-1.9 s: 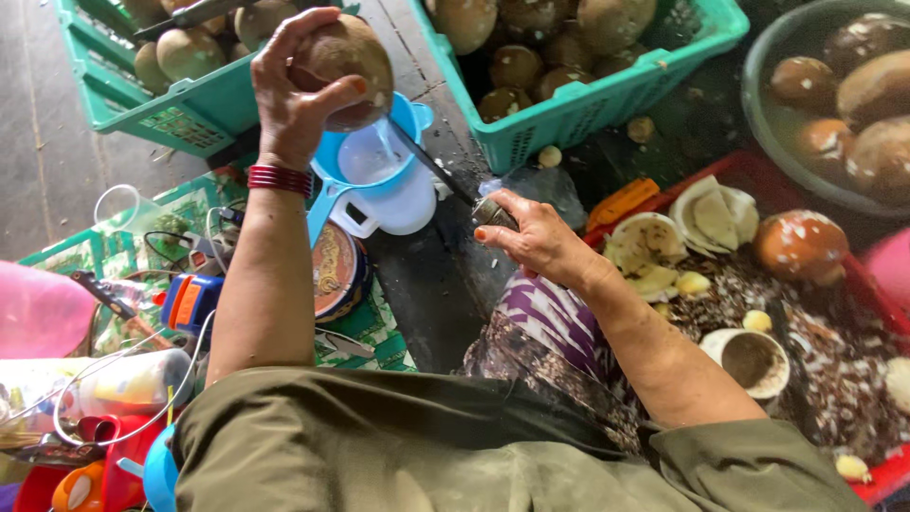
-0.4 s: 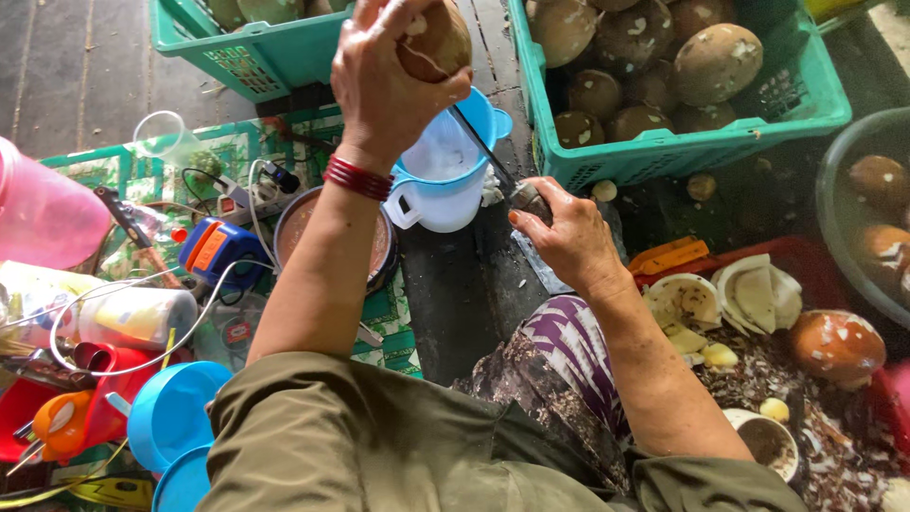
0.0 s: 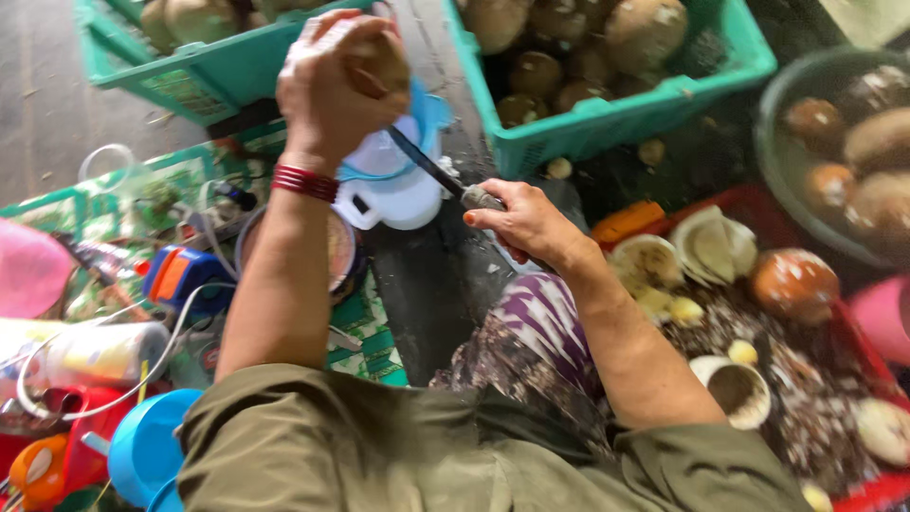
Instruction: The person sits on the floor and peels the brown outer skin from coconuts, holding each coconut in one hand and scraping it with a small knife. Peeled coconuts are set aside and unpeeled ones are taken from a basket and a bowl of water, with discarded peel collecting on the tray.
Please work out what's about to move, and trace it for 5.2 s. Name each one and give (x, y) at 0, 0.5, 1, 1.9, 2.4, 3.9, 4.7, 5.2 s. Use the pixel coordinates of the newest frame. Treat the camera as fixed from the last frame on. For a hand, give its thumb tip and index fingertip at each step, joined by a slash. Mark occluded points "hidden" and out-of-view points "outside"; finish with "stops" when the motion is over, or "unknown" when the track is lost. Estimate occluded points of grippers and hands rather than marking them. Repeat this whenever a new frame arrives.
large brown coconut: (367, 68) (414, 74) (811, 402) (784, 398) (822, 399) outside outside outside
large knife with wrapped handle: (448, 182) (821, 330) outside stops
small metal peeling knife: hidden hidden hidden hidden (773, 379) (786, 317) (814, 299) (744, 402)
small orange-brown coconut: (830, 185) (830, 185) (830, 185) (830, 185) (830, 185) (811, 145) (831, 145) hidden
left hand: (396, 92)/(386, 25) (351, 61)/(392, 23) (737, 410)/(749, 333) (741, 211)/(791, 176) (744, 327)/(757, 308) (774, 170)/(823, 115) (767, 191)/(833, 126) outside
right hand: (479, 225)/(484, 224) (746, 326)/(788, 310) (732, 409)/(755, 380) (693, 429)/(726, 384) (748, 412)/(751, 369) outside (853, 277)/(829, 264) (769, 382)/(747, 352)

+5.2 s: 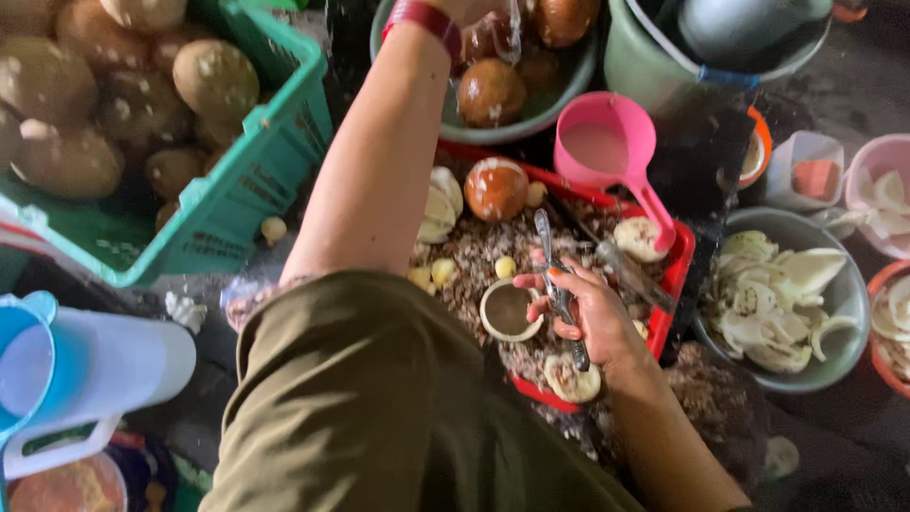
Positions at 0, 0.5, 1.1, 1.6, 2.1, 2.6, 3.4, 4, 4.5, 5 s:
small metal peeling knife: (557, 289) (563, 296) (549, 256) (539, 255) (486, 284) (538, 245) (551, 256) (542, 251) (496, 288) (537, 262)
right hand: (556, 263)/(534, 247) (563, 283)/(546, 265) (571, 274)/(557, 260) (541, 281)/(540, 268) (534, 284)/(532, 280) (535, 277)/(532, 274) (540, 280)/(533, 282) (535, 275)/(531, 269) (531, 281)/(536, 260) (537, 273)/(540, 257)

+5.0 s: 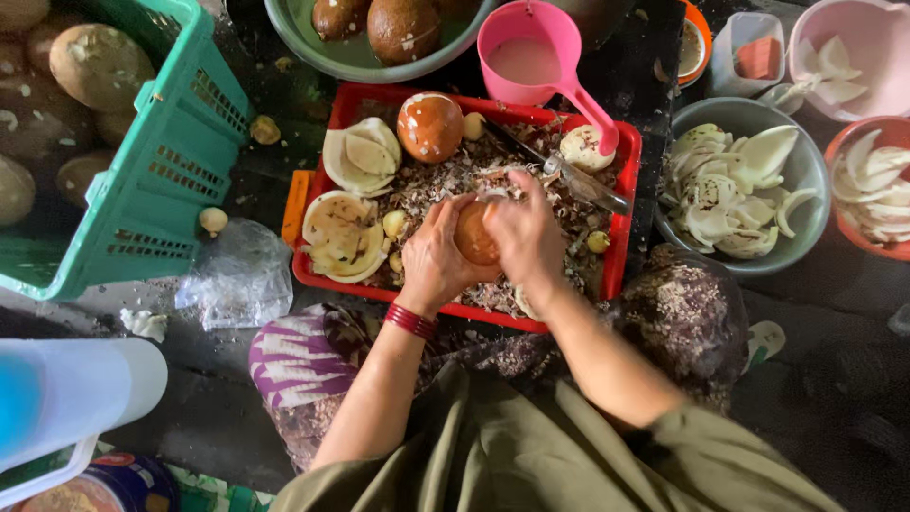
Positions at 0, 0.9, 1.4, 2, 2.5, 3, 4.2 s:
small metal peeling knife: (493, 201) (489, 193) (517, 176) (499, 202) (450, 219) (449, 225) (479, 177)
left hand: (500, 263)/(470, 195) (501, 249)/(474, 195) (498, 259)/(463, 193) (508, 258)/(477, 192) (503, 260)/(481, 199) (501, 233)/(471, 190) (500, 258)/(465, 204)
right hand: (495, 211)/(496, 195) (496, 211)/(492, 213) (515, 204)/(497, 199) (501, 216)/(501, 211) (493, 214)/(497, 195) (499, 219)/(498, 203) (483, 211)/(484, 198)

